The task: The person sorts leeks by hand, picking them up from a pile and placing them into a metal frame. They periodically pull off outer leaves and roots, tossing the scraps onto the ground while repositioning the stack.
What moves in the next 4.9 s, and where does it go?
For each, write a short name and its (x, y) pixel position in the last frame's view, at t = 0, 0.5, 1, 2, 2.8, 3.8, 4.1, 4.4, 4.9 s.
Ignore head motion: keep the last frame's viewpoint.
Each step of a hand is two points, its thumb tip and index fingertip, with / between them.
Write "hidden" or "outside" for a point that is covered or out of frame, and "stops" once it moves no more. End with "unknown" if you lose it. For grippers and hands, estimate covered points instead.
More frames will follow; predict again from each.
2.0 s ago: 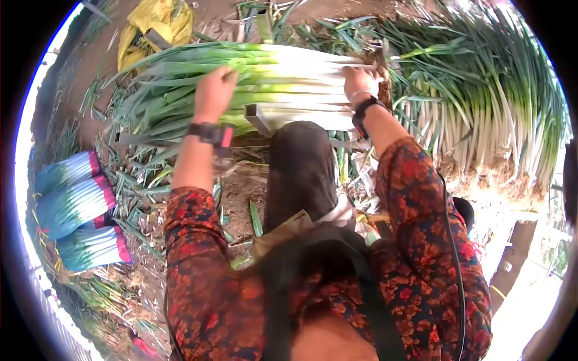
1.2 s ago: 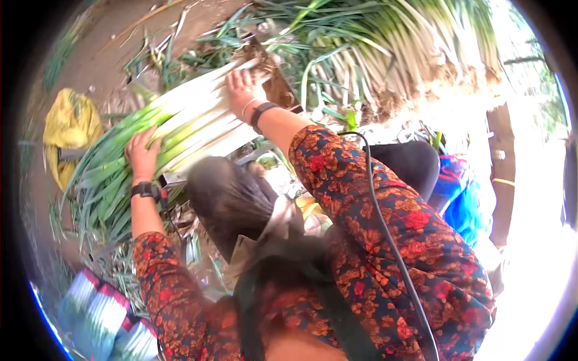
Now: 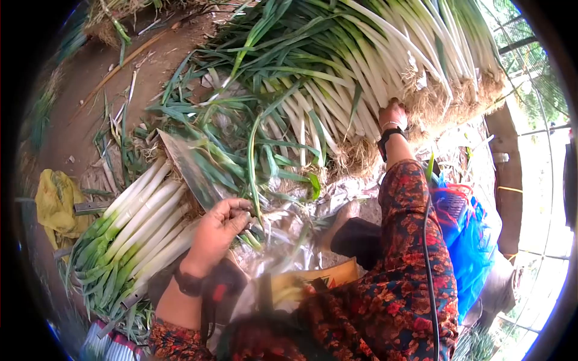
leek: (377, 77) (339, 63) (313, 135) (88, 280) (145, 278) (144, 276) hidden hidden hidden
left hand: (245, 216)/(248, 205) (237, 217)/(242, 208) (237, 209)/(243, 206) (72, 278)/(71, 265) (126, 287)/(135, 282) (109, 289)/(111, 289) (100, 297)/(98, 298) (64, 284)/(64, 273) (254, 219)/(254, 213)
right hand: (382, 108)/(392, 103) (327, 126)/(343, 123) (282, 229)/(284, 226) (194, 297)/(181, 284) (193, 238)/(192, 229) (196, 238)/(186, 226) (205, 231)/(203, 223) (196, 246)/(186, 230) (317, 188)/(327, 171)

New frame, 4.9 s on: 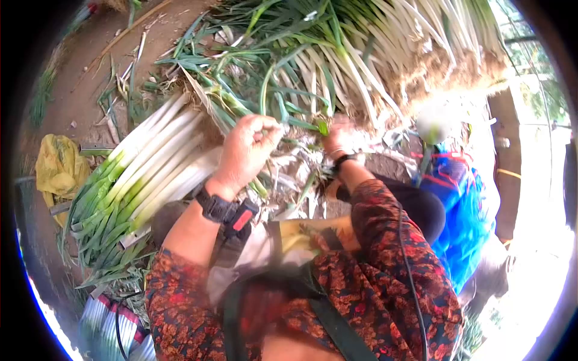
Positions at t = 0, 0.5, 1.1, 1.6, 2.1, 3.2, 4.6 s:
leek: (348, 61) (338, 47) (198, 158) (161, 211) (114, 271) (54, 254) (119, 148)
left hand: (275, 132)/(275, 127) (281, 136)/(280, 134) (262, 94)/(272, 104) (214, 100)/(218, 103) (106, 266)/(118, 264) unknown
right hand: (326, 133)/(337, 117) (355, 105)/(366, 96) (281, 196)/(288, 180) (290, 228)/(292, 218) (232, 194)/(229, 173) (94, 215)/(83, 202) (155, 122)/(141, 113)

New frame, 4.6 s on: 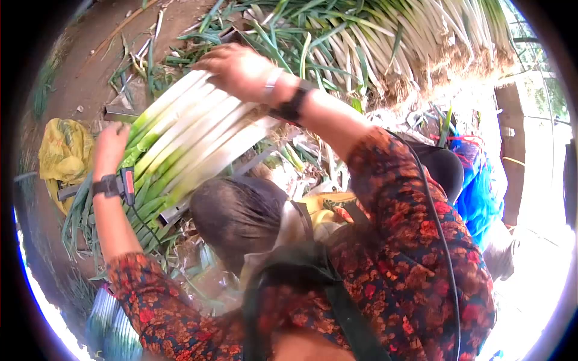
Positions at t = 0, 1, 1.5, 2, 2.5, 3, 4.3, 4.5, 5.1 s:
leek: hidden (299, 57) (306, 85) (166, 192) hidden hidden hidden hidden hidden
leek: hidden hidden hidden hidden hidden (388, 35) (395, 176) (303, 135) (131, 130)
left hand: (127, 126)/(121, 121) (329, 98)/(335, 84) (279, 85)/(283, 84) (146, 207)/(141, 200) (223, 128)/(230, 113) (349, 95)/(345, 90) (386, 136)/(394, 125) (274, 114)/(285, 113) (110, 161)/(97, 141)
right hand: (219, 76)/(202, 65) (342, 106)/(341, 111) (402, 171)/(397, 163) (234, 130)/(234, 125) (330, 71)/(329, 68) (395, 57)/(404, 56) (447, 297)/(430, 274) (416, 234)/(413, 219) (200, 73)/(200, 63)

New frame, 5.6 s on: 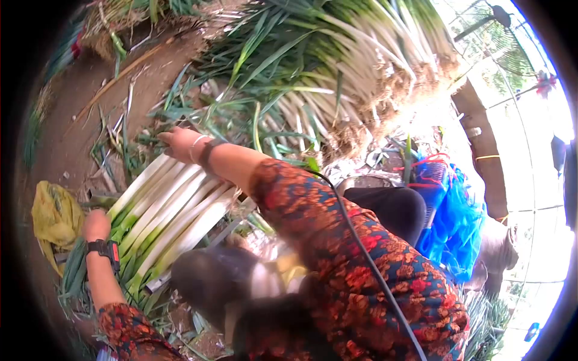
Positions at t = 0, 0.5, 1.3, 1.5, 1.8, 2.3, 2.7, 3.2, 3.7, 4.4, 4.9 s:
leek: (122, 200) (111, 213) (111, 213) (111, 213) (111, 213) (111, 213) (111, 213) hidden hidden hidden hidden
small bunch of leeks: hidden (351, 42) (308, 74) (281, 126) (281, 126) (271, 159) (260, 164) (80, 233) (116, 212) (127, 206) (122, 203)
left hand: (108, 215)/(105, 208) (315, 195)/(310, 183) (289, 181)/(283, 174) (277, 179)/(273, 175) (283, 162)/(277, 167) (272, 148)/(279, 151) (251, 152)/(258, 153) (71, 295)/(69, 280) (105, 244)/(101, 245) (115, 222)/(110, 225) (116, 231)/(108, 222)
right hand: (170, 149)/(165, 138) (361, 64)/(367, 62) (309, 126)/(316, 126) (283, 192)/(285, 196) (286, 202)/(282, 199) (322, 237)/(312, 246) (313, 267)/(320, 248) (184, 252)/(170, 236) (180, 164)/(168, 150) (179, 168)/(178, 161) (172, 167)/(173, 157)

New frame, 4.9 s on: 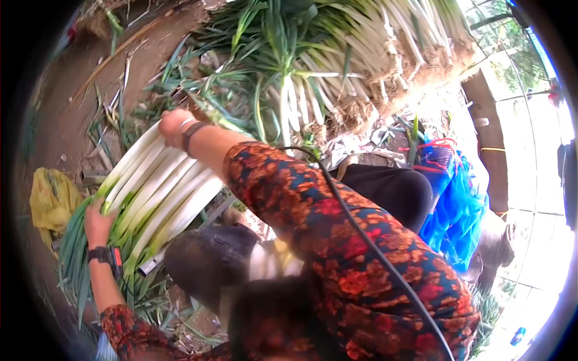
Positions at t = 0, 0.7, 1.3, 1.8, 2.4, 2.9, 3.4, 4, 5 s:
small bunch of leeks: hidden hidden (392, 5) outside (272, 105) (282, 136) (279, 157) (64, 246) (114, 193)
left hand: (110, 211)/(102, 202) (107, 202)/(103, 195) (298, 146)/(293, 137) (291, 149)/(287, 141) (263, 136)/(262, 130) (285, 113)/(292, 117) (272, 117)/(282, 117) (66, 320)/(54, 301) (117, 221)/(107, 212)
right hand: (167, 140)/(168, 130) (170, 128)/(161, 112) (400, 30)/(416, 34) (369, 21)/(375, 24) (277, 158)/(275, 157) (325, 233)/(328, 213) (353, 270)/(361, 235) (170, 222)/(150, 208) (178, 151)/(171, 141)

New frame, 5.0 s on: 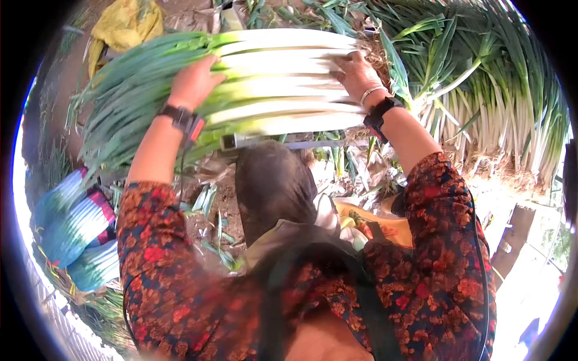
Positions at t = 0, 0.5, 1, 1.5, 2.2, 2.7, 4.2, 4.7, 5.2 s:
leek: hidden hidden (416, 111) (410, 103) (262, 89) (248, 101) (202, 87) (234, 85) (236, 84)
left hand: (222, 76)/(216, 60) (221, 70)/(218, 55) (430, 163)/(432, 152) (411, 154)/(414, 145) (247, 76)/(265, 63) (230, 102)/(226, 95) (237, 101)/(230, 94) (234, 100)/(226, 76) (225, 91)/(227, 69)
right hand: (335, 73)/(334, 60) (332, 72)/(335, 63) (422, 134)/(426, 132) (406, 141)/(406, 145) (359, 172)/(370, 146) (345, 105)/(345, 95) (230, 91)/(222, 75) (315, 74)/(315, 67) (367, 58)/(367, 45)

